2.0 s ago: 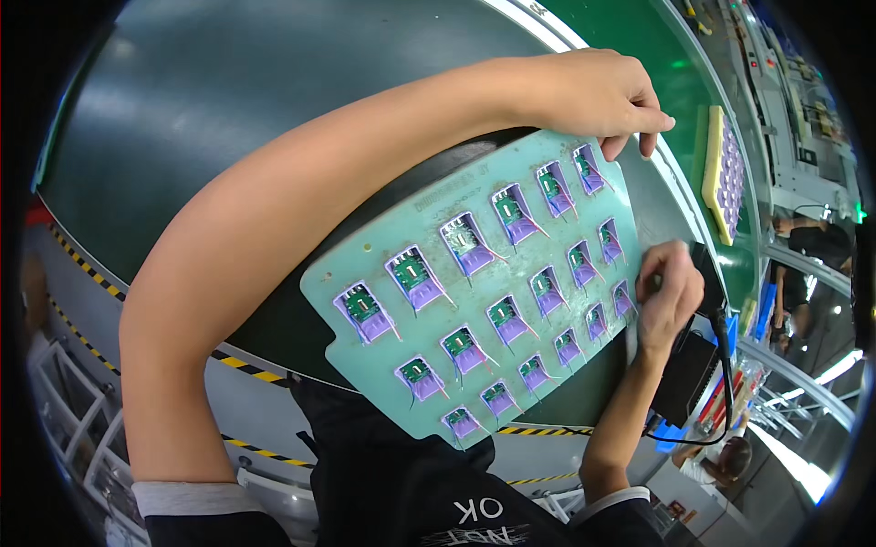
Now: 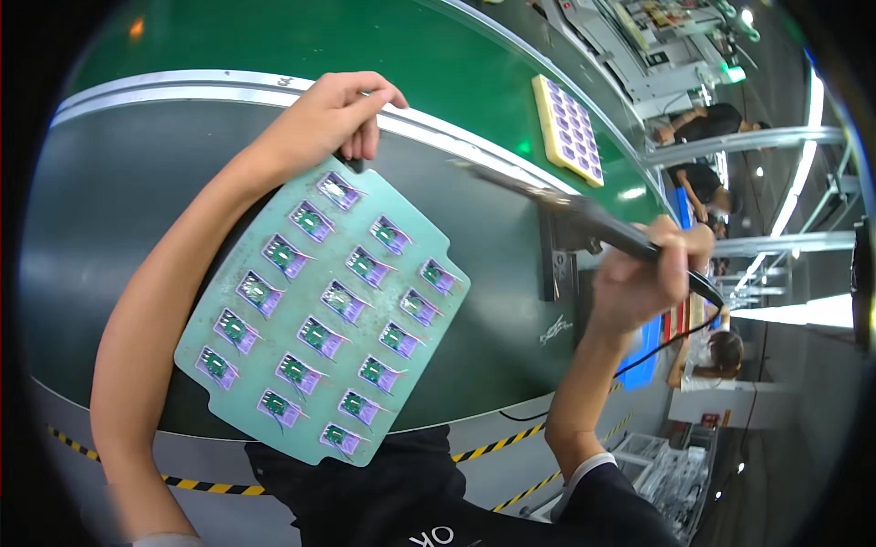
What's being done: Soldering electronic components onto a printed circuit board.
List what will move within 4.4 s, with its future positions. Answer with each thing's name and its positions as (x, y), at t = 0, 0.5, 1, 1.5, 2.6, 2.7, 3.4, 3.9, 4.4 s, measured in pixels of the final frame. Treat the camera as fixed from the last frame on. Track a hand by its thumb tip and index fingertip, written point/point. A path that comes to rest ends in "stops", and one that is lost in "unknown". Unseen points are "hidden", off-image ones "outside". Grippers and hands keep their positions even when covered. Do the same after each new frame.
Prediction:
black soldering iron: (595, 223) (428, 223) (420, 215) (418, 217) (597, 212) (595, 210) (370, 252) (376, 247) (408, 242)
right hand: (678, 244)/(664, 243) (530, 243)/(531, 237) (513, 234)/(520, 226) (507, 234)/(518, 227) (651, 233)/(633, 245) (648, 231)/(631, 242) (487, 285)/(489, 270) (484, 267)/(473, 265) (527, 259)/(525, 264)

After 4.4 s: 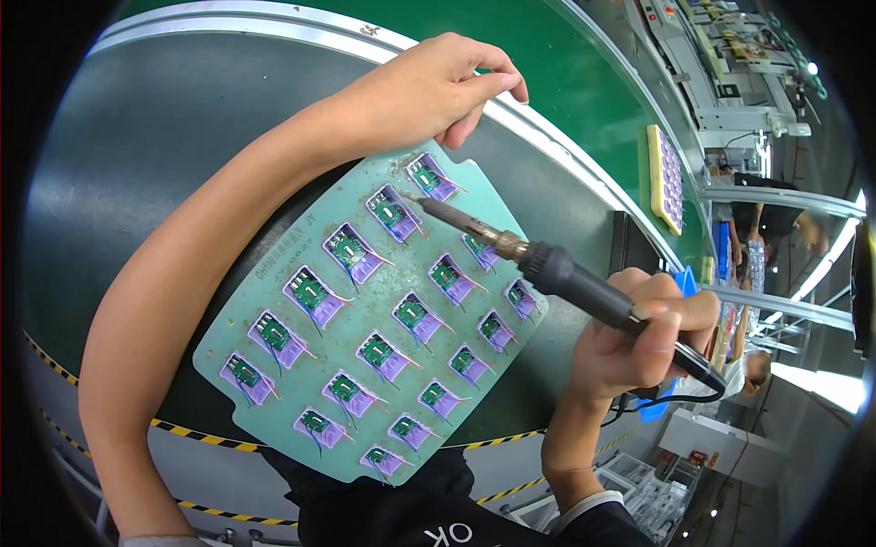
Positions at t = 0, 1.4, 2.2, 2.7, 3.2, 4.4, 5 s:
black soldering iron: (553, 269) (583, 271) (668, 283) (591, 342) (569, 345) (574, 337) (580, 338)
left hand: (522, 87)/(518, 103) (530, 78)/(521, 97) (548, 68)/(545, 90) (537, 75)/(532, 97) stops
right hand: (671, 318)/(654, 314) (703, 311)/(682, 316) (732, 297)/(719, 309) (677, 407)/(665, 379) (648, 395)/(635, 383) (650, 395)/(652, 368) (656, 391)/(661, 371)

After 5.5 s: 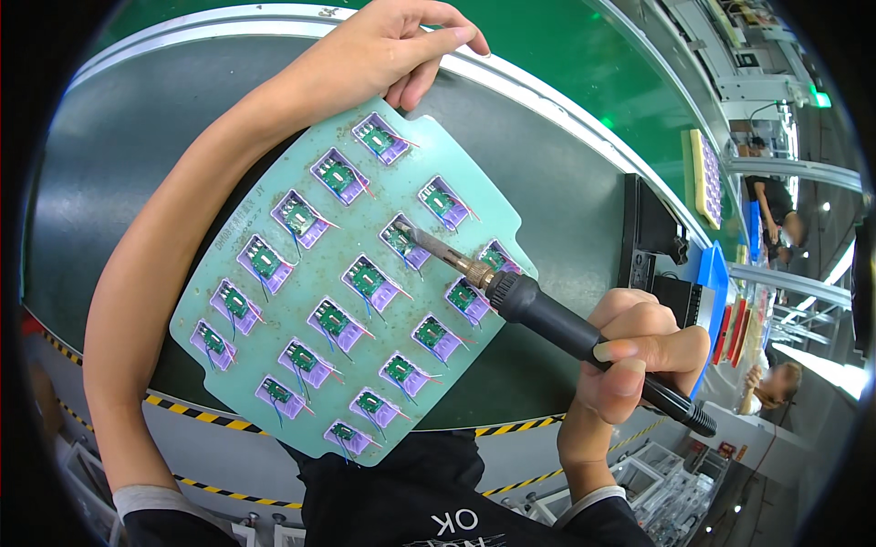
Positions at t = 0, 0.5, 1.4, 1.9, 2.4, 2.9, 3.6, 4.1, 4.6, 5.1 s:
black soldering iron: (523, 299) (618, 264) (548, 260) (552, 259) (559, 249) (557, 252) (579, 265) (562, 258) (558, 258) (554, 259)
right hand: (620, 385)/(620, 353) (716, 334)/(706, 320) (650, 321)/(632, 310) (648, 314)/(634, 312) (655, 298)/(632, 301) (656, 302)/(628, 307) (688, 347)/(663, 323) (648, 342)/(661, 317) unknown

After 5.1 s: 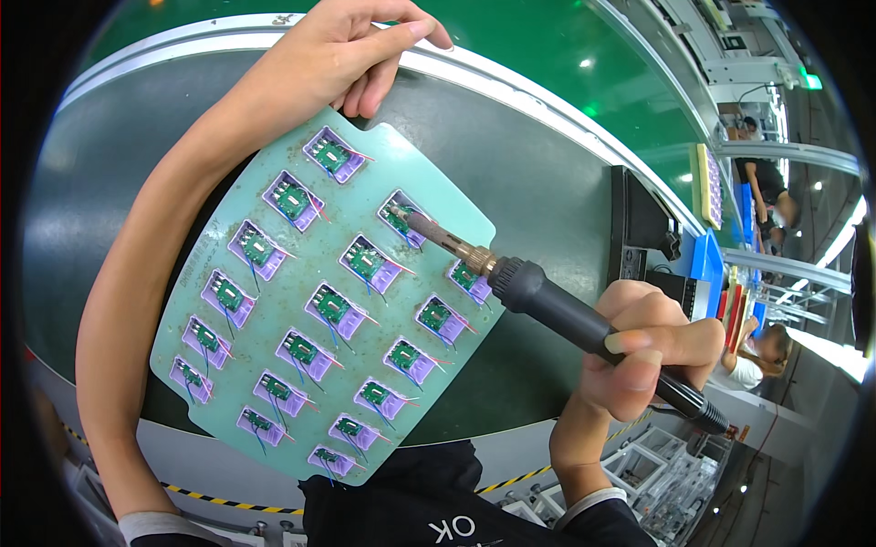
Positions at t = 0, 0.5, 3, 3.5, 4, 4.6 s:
black soldering iron: (527, 289) (579, 280) (535, 267) (533, 264) (593, 262) (674, 260)
right hand: (640, 364)/(633, 340) (682, 367)/(692, 330) (658, 335)/(622, 316) (657, 333)/(624, 315) (721, 306)/(691, 307) (766, 315)/(741, 307)

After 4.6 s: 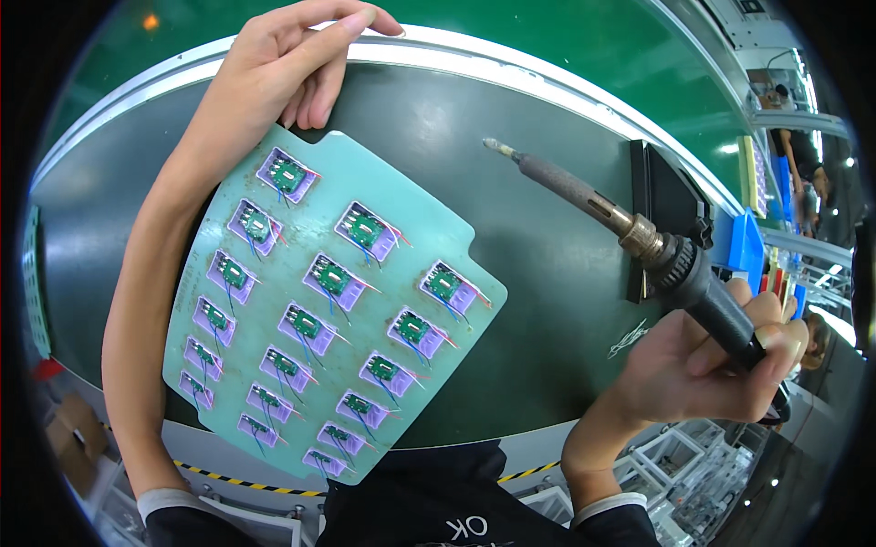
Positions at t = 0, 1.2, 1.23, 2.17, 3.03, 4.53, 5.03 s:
black soldering iron: (679, 269) (571, 352) (568, 351) (629, 332) (566, 343) (579, 341) (656, 318)
left hand: (372, 14)/(401, 32) (354, 31)/(382, 50) (354, 31)/(382, 50) (364, 28)/(388, 51) (370, 21)/(389, 44) (376, 23)/(394, 47) (363, 22)/(385, 46)
right hand: (792, 353)/(761, 339) (679, 456)/(684, 391) (677, 452)/(681, 387) (722, 394)/(718, 380) (679, 401)/(680, 389) (685, 401)/(686, 388) (755, 386)/(737, 374)

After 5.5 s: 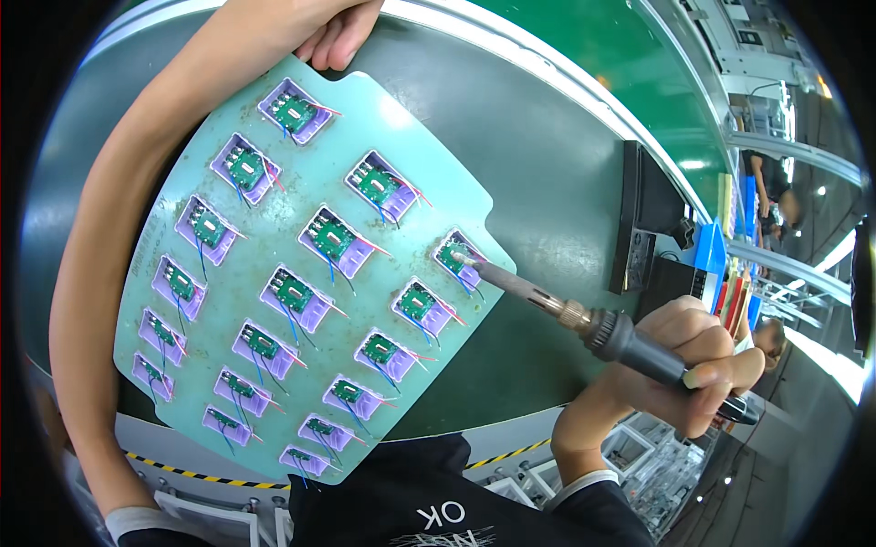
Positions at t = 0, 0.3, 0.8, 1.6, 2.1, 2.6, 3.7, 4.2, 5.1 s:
black soldering iron: (612, 336) (602, 320) (597, 321) (668, 333) (697, 349) (673, 367) (705, 314) (646, 353) (602, 335)
right hand: (719, 402)/(712, 369) (711, 378)/(702, 372) (707, 375)/(700, 373) (749, 400)/(739, 380) (761, 419)/(755, 403) (744, 448)/(738, 422) (793, 357)/(779, 344) (739, 423)/(735, 401) (714, 392)/(707, 389)

